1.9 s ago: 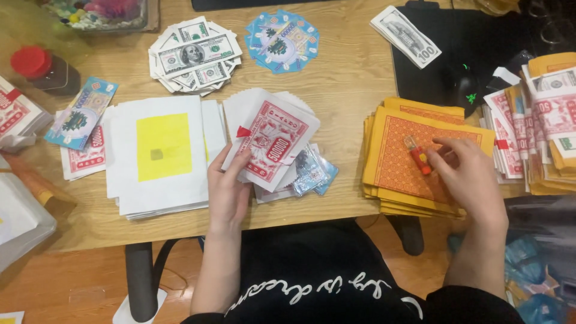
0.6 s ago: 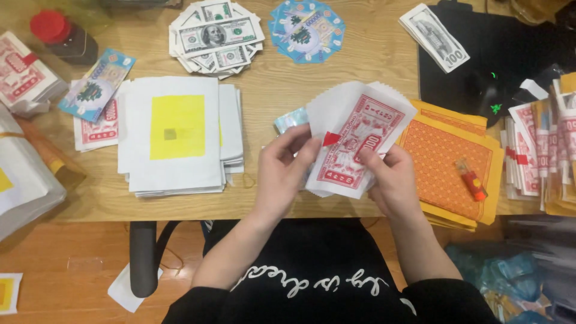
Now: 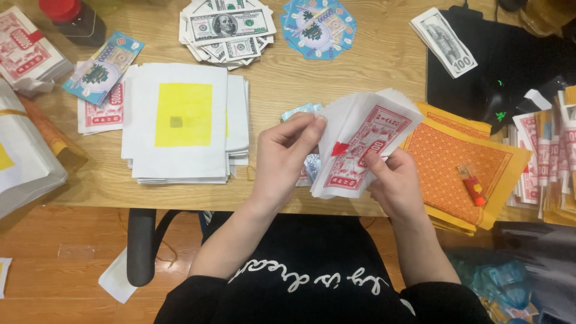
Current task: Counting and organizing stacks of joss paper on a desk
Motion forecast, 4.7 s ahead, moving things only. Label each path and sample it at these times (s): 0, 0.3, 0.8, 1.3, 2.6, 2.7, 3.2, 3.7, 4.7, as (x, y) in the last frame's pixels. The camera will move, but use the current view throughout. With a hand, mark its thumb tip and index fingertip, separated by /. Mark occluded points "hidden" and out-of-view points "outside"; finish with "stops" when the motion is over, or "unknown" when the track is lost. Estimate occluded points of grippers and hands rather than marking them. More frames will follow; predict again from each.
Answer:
red joss paper stack with red band: (364, 146) (364, 147) (364, 149) (364, 151) (353, 183) (349, 182) (293, 110) (343, 125) (358, 145)
thin batch of red joss notes: hidden hidden hidden hidden (358, 144) (352, 141) (398, 61) (380, 69) (380, 69)
left hand: (322, 123)/(329, 122) (323, 121)/(331, 120) (318, 125)/(318, 111) (322, 130)/(324, 116) (333, 175)/(342, 165) (327, 173)/(335, 162) (287, 120)/(288, 112) (336, 136)/(326, 132) (313, 126)/(317, 122)
right hand: (366, 150)/(360, 144) (362, 151)/(355, 143) (364, 153)/(354, 144) (364, 155)/(354, 147) (351, 158)/(350, 125) (346, 156)/(346, 130) (409, 58)/(408, 54) (340, 133)/(341, 121) (353, 145)/(347, 142)

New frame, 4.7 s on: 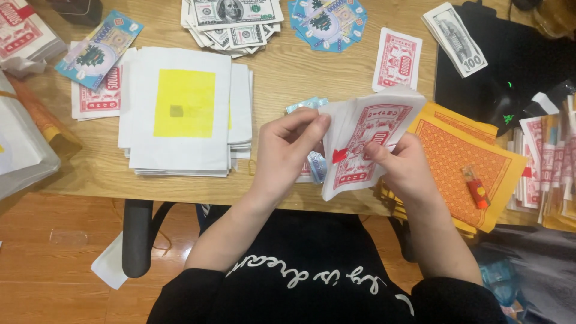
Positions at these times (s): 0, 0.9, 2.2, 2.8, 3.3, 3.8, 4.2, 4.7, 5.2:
red joss paper stack with red band: (369, 142) (369, 145) (371, 137) (356, 171) (323, 119) (311, 106) (355, 131) (363, 148) (361, 149)
thin batch of red joss notes: hidden hidden hidden (353, 133) (418, 60) (403, 60) (396, 61) stops
left hand: (324, 121)/(329, 116) (330, 123)/(332, 115) (348, 164)/(350, 140) (338, 164)/(345, 156) (309, 125)/(312, 114) (302, 107)/(304, 101) (337, 123)/(333, 121) (326, 129)/(333, 122) (322, 126)/(315, 101)
right hand: (363, 142)/(357, 138) (365, 145)/(357, 141) (362, 149)/(359, 136) (363, 147)/(364, 117) (438, 68)/(440, 59) (429, 56)/(442, 64) (355, 135)/(355, 123) (363, 143)/(352, 134) (365, 145)/(349, 137)

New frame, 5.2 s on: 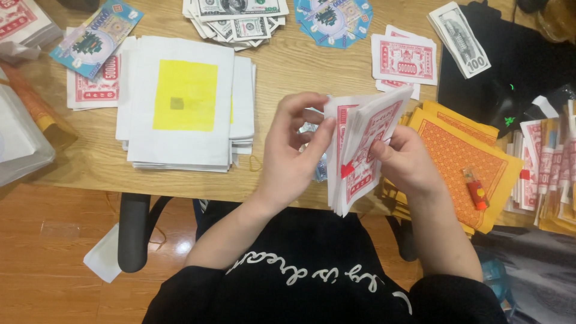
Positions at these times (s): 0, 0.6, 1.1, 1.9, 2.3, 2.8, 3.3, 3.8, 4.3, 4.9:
red joss paper stack with red band: (367, 147) (366, 152) (366, 155) (366, 145) (355, 138) (351, 153) (354, 164) (340, 160) stops
thin batch of red joss notes: hidden hidden hidden hidden (342, 108) (358, 136) (343, 126) (287, 98) (315, 107) (420, 52)
left hand: (330, 122)/(324, 96) (337, 128)/(324, 90) (347, 151)/(346, 129) (350, 154)/(344, 112) (332, 130)/(333, 128) (337, 148)/(353, 141) (332, 136)/(332, 123) (275, 107)/(268, 88) (306, 110)/(303, 94) (318, 109)/(317, 97)
right hand: (371, 143)/(354, 134) (370, 147)/(351, 137) (371, 148)/(353, 140) (367, 147)/(361, 129) (353, 139)/(383, 95) (363, 145)/(379, 138) (363, 167)/(365, 171) (353, 143)/(367, 108) (332, 132)/(338, 104) (440, 63)/(444, 65)

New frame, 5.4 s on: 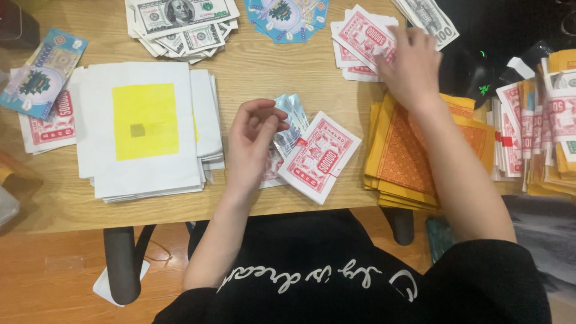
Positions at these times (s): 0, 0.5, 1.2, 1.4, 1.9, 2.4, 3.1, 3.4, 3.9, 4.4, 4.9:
red lighter: (457, 166) (457, 166) (457, 166) (457, 166) (457, 166) (457, 166) (457, 166) (457, 166) (457, 166) (457, 166) (437, 158)
red joss paper stack with red band: (320, 157) (320, 157) (320, 157) (320, 157) (326, 152) (329, 138) (326, 138) (332, 116) (308, 132) (297, 145) (292, 147)
thin batch of red joss notes: (368, 39) (367, 24) (362, 20) (363, 12) (372, 23) stops
small stack of imitation $100 bills: (428, 15) outside (437, 11) stops
left hand: (275, 119)/(275, 106) (276, 122)/(278, 116) (276, 123)/(280, 120) (276, 125)/(281, 123) (314, 170)/(312, 165) (306, 135)/(298, 121) (294, 125)/(292, 125) (326, 152)/(316, 125) (292, 125)/(289, 127) (272, 130)/(316, 104) (268, 143)/(308, 100)
right hand: (375, 59)/(392, 33) (397, 24)/(408, 6) (354, 59)/(362, 24) (352, 48)/(360, 21) (333, 133)/(334, 128) (352, 124)/(344, 107) (330, 149)/(333, 148) (332, 135)/(340, 141) (336, 140)/(343, 110) (359, 168)/(352, 140) (437, 170)/(436, 158)

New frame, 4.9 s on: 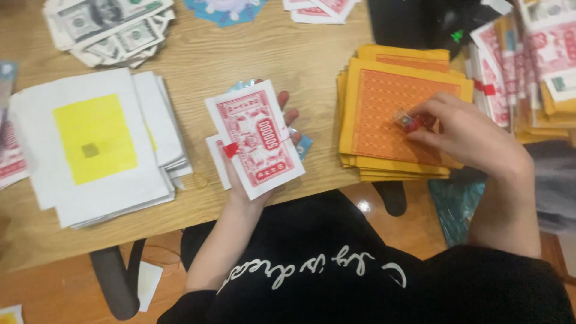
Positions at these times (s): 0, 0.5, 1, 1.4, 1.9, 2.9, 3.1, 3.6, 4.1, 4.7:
red lighter: (412, 122) (243, 180) (203, 191) (184, 164) (209, 188) (216, 145) (228, 172) (256, 236) hidden hidden
red joss paper stack with red band: (255, 139) (242, 150) (207, 153) (194, 152) (195, 160) (188, 160) (187, 157) (197, 141) (147, 165) (150, 161)
left hand: (216, 143)/(259, 86) (208, 129)/(258, 94) (160, 137)/(210, 98) (150, 156)/(184, 122) (124, 141)/(173, 107) (169, 137)/(151, 96) (170, 133)/(131, 104) (181, 120)/(202, 96) (112, 157)/(139, 92) (113, 150)/(142, 86)
right hand: (411, 136)/(410, 123) (250, 175)/(247, 170) (210, 185)/(198, 173) (195, 166)/(185, 147) (217, 180)/(206, 171) (222, 157)/(200, 142) (224, 152)/(206, 131) (220, 131)/(213, 114) (270, 237)/(250, 226) (257, 204)/(253, 190)

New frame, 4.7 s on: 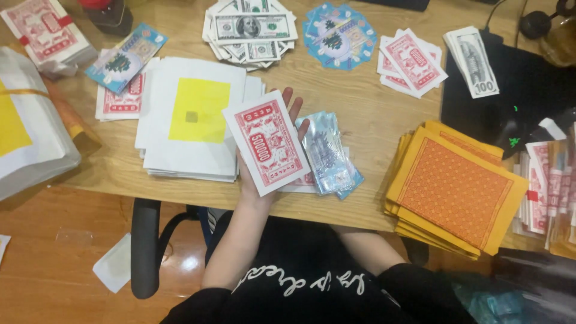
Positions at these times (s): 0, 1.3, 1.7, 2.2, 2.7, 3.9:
red lighter: hidden (379, 167) (375, 165) (392, 148) (313, 204) (293, 159)
red joss paper stack with red band: (267, 142) (281, 146) (296, 153) (311, 159) (316, 164) (297, 139)
left hand: (241, 124)/(275, 89) (253, 123)/(290, 92) (267, 123)/(313, 99) (285, 126)/(330, 106) (296, 134)/(340, 114) (249, 114)/(299, 95)
right hand: (299, 220)/(297, 206) (379, 181)/(382, 155) (372, 172)/(371, 154) (386, 160)/(377, 127) (325, 189)/(313, 185) (297, 160)/(297, 147)

